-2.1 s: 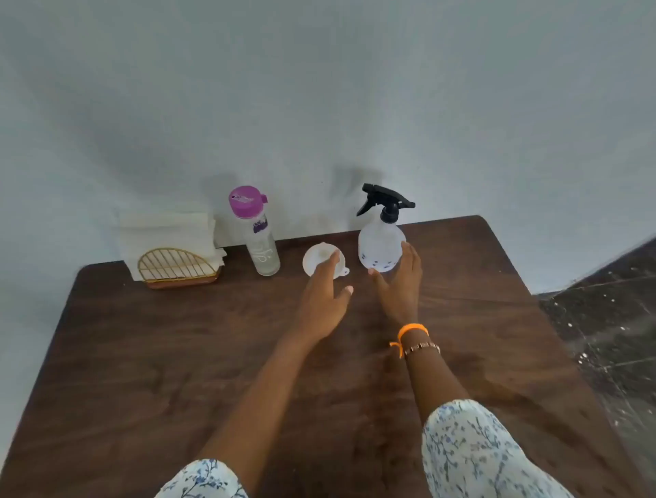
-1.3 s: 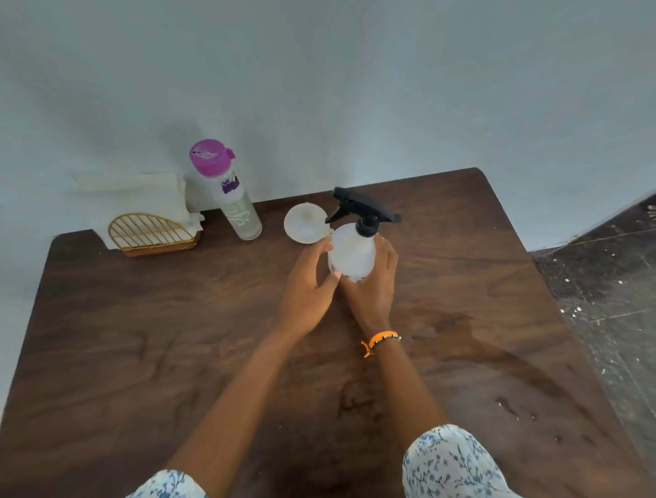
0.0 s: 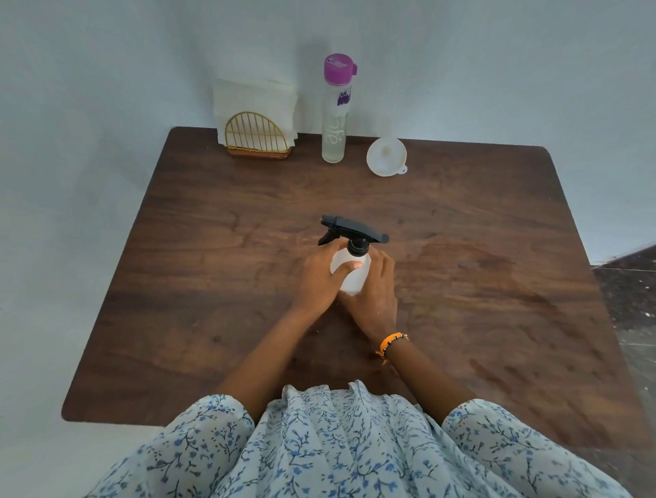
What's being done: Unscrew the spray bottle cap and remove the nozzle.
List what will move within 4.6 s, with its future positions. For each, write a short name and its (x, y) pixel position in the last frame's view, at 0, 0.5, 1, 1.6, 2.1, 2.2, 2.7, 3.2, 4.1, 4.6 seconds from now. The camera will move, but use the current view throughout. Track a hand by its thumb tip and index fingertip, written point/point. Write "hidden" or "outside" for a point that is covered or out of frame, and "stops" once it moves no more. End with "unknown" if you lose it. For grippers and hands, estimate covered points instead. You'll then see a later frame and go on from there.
black spray nozzle with tube: (354, 231) (352, 230) (352, 232) (354, 241) (362, 241) (361, 241) (363, 243) (368, 234) (369, 217) (475, 145)
left hand: (359, 259)/(351, 243) (354, 257)/(354, 243) (346, 259)/(354, 241) (349, 252)/(353, 255) (350, 256)/(357, 238) (349, 253)/(354, 236) (349, 257)/(356, 237) (345, 258)/(354, 243) (350, 262)/(349, 241) (351, 263)/(353, 242)
right hand: (330, 284)/(365, 246) (357, 260)/(379, 235) (342, 248)/(366, 233) (344, 261)/(359, 236) (357, 262)/(358, 233) (343, 262)/(362, 235) (348, 264)/(359, 233) (349, 258)/(356, 237) (356, 235)/(362, 220) (432, 156)/(430, 143)

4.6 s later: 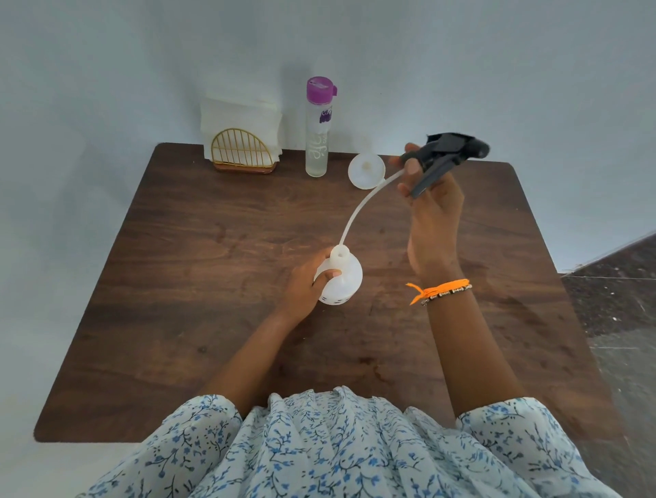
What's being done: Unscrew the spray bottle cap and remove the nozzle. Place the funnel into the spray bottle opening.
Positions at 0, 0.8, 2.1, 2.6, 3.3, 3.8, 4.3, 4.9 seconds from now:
black spray nozzle with tube: (443, 154) (401, 215) (373, 257) (379, 265) stops
white plastic funnel: (366, 170) (366, 170) (366, 170) (367, 162) (364, 178) (367, 196) (368, 215) (350, 229)
left hand: (336, 269)/(337, 249) (336, 272)/(338, 249) (345, 272)/(341, 242) (313, 222)/(324, 220) (333, 209)/(342, 204) (320, 272)/(340, 246) (344, 260)/(338, 240) (346, 255)/(339, 236)
right hand: (405, 164)/(404, 153) (385, 225)/(405, 237) (380, 243)/(388, 250) (375, 183)/(378, 178) (383, 185)/(381, 186) (389, 209)/(383, 201) (391, 215)/(384, 210) (376, 224)/(369, 222)

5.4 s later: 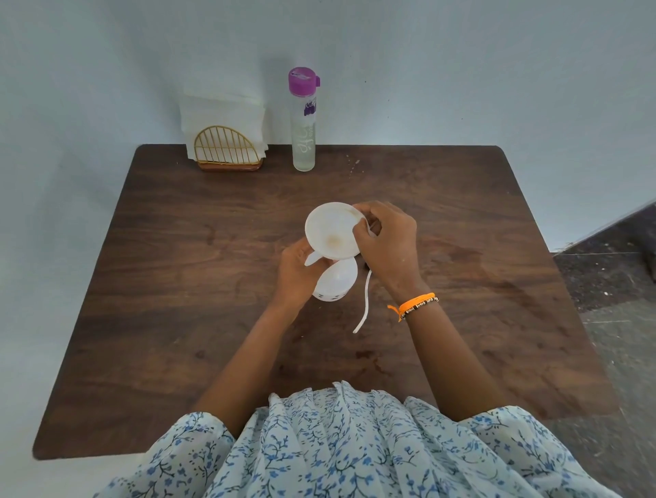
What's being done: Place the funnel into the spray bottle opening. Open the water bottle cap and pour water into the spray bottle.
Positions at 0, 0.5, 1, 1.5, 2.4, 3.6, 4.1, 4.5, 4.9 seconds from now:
white spray bottle body: (334, 275) (334, 276) (321, 262) stops
clear water bottle: (303, 132) (303, 132) (303, 132) (304, 129) (351, 15) outside outside outside outside
purple bottle cap: (302, 81) (302, 81) (302, 81) (302, 80) outside outside outside outside outside
left hand: (335, 253)/(331, 236) (336, 259)/(330, 237) (298, 215)/(301, 200) (289, 179)/(291, 163) (364, 62)/(333, 9) outside outside outside outside
right hand: (360, 217)/(357, 207) (371, 206)/(356, 222) (328, 172)/(325, 168) (296, 138)/(308, 120) outside outside outside outside outside

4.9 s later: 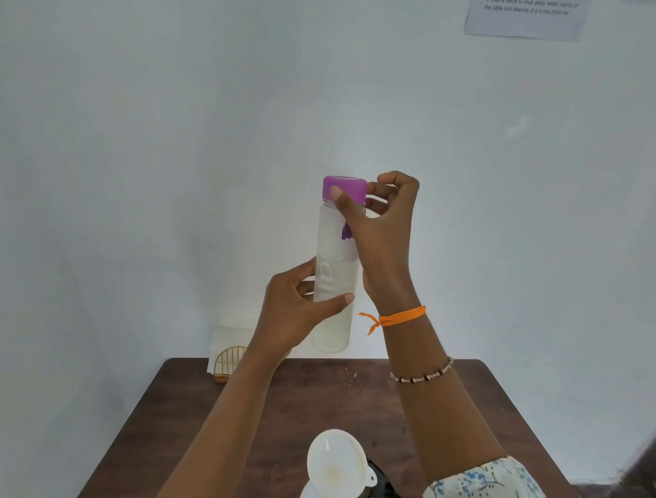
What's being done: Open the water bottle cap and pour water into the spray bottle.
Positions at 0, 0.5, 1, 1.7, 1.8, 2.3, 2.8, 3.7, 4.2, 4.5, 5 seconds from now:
clear water bottle: (336, 274) (340, 272) (340, 272) (340, 272) (340, 273) (342, 274) (343, 275) (343, 279) (344, 275) (342, 281) (348, 320)
purple bottle cap: (345, 190) (350, 187) (351, 188) (349, 185) (353, 187) (355, 189) (351, 189) (354, 196) (366, 189) (381, 216) (391, 318)
left hand: (355, 294)/(334, 258) (354, 293)/(335, 253) (356, 292)/(335, 253) (357, 292)/(337, 253) (358, 293)/(336, 254) (359, 296)/(338, 255) (357, 296)/(339, 258) (359, 300)/(338, 260) (358, 303)/(337, 262) (358, 311)/(336, 270) (360, 349)/(340, 310)
right hand: (335, 191)/(374, 180) (360, 191)/(380, 163) (353, 181)/(384, 158) (374, 173)/(379, 163) (343, 174)/(379, 158) (336, 187)/(388, 156) (361, 183)/(383, 157) (332, 179)/(380, 156) (376, 183)/(363, 163) (391, 209)/(377, 191) (401, 310)/(388, 297)

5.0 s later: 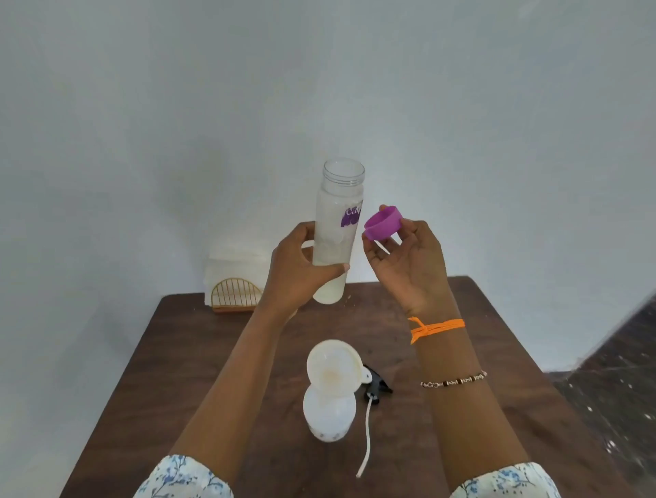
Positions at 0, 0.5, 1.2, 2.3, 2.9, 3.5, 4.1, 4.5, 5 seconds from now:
clear water bottle: (337, 232) (331, 271) (329, 281) (374, 305) (383, 348) (393, 353) (399, 350) stops
purple bottle cap: (382, 223) (393, 356) (395, 417) stops
left hand: (351, 261)/(329, 224) (347, 297)/(325, 267) (346, 304)/(324, 276) (345, 356)/(320, 307) (354, 395)/(319, 334) (352, 388)/(317, 338) stops
right hand: (393, 219)/(379, 207) (390, 360)/(399, 356) (386, 402)/(405, 386) (354, 309)/(379, 279) (363, 359)/(379, 329) (366, 362)/(378, 331) (366, 360)/(372, 330) stops

